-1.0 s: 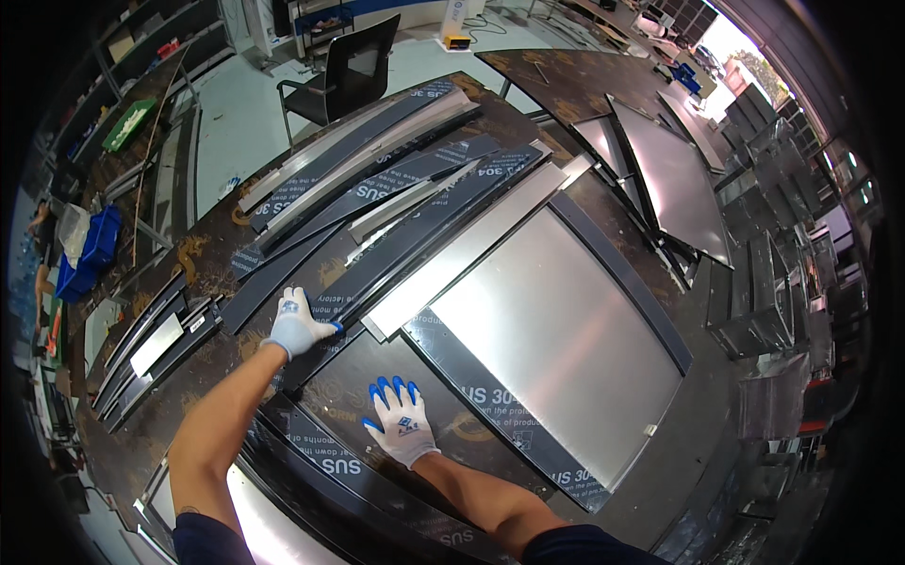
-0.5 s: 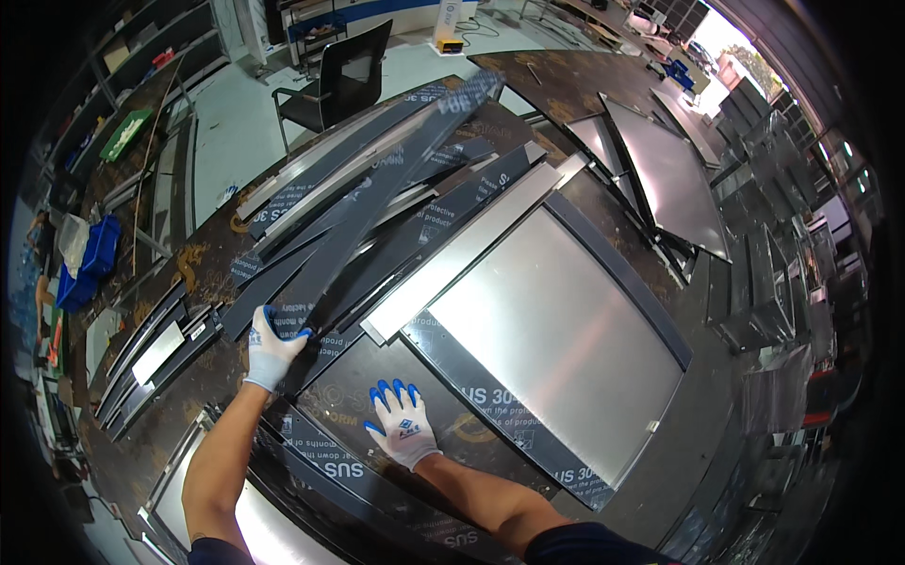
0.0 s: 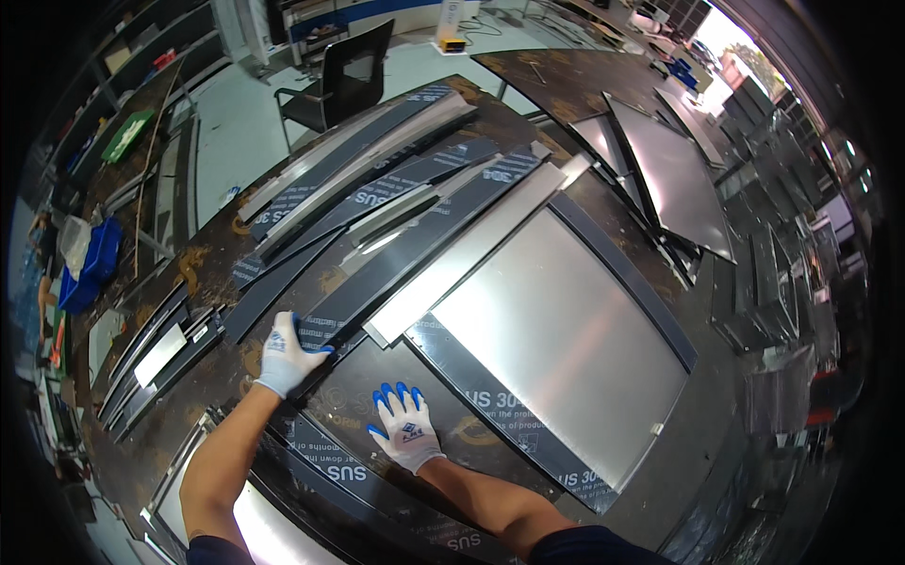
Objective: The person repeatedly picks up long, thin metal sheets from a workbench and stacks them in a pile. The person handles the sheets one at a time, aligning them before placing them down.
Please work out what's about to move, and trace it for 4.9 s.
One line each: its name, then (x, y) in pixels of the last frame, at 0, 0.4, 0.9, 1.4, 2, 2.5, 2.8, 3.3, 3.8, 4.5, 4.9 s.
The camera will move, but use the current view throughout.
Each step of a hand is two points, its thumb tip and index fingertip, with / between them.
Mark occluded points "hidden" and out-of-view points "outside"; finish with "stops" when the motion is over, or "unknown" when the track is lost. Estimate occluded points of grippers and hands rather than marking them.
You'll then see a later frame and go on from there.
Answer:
long steel strip with dark film on one side: (417, 244) (482, 279) (426, 278) stops
long dark SUS-printed metal strip: (361, 202) (361, 202) (361, 202) (366, 190) (408, 216) (412, 234) (412, 245) (393, 222) (381, 228) stops
bunch of silver and dark metal strips: (363, 165) (363, 165) (363, 165) (363, 165) (363, 165) (363, 165) (363, 165) (363, 165) (363, 165) (360, 180) (361, 222)
left hand: (328, 352)/(297, 317) (393, 361)/(364, 327) (329, 287)/(306, 259) (311, 288)/(282, 265) (383, 323)/(360, 303) (360, 357)/(372, 358) (370, 374)/(364, 376) (354, 307)/(342, 270) (285, 258)/(265, 245) (288, 249)/(282, 239) (319, 290)/(321, 276)

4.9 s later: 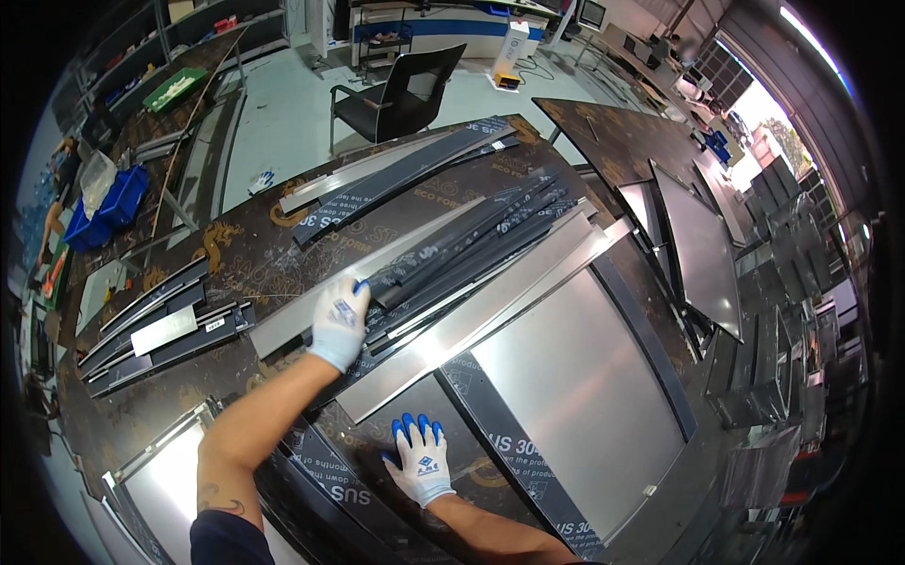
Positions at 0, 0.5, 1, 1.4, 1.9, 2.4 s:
bunch of silver and dark metal strips: (431, 250) (443, 242) (443, 229) stops
long dark film-covered metal strip: (399, 172) (399, 172) (399, 172) (403, 170) (456, 193) (473, 232)
left hand: (355, 304)/(361, 290) (372, 328)/(363, 285) (399, 324)/(392, 286) (339, 235)/(315, 199) (366, 269)/(354, 239) (384, 275)/(382, 265)

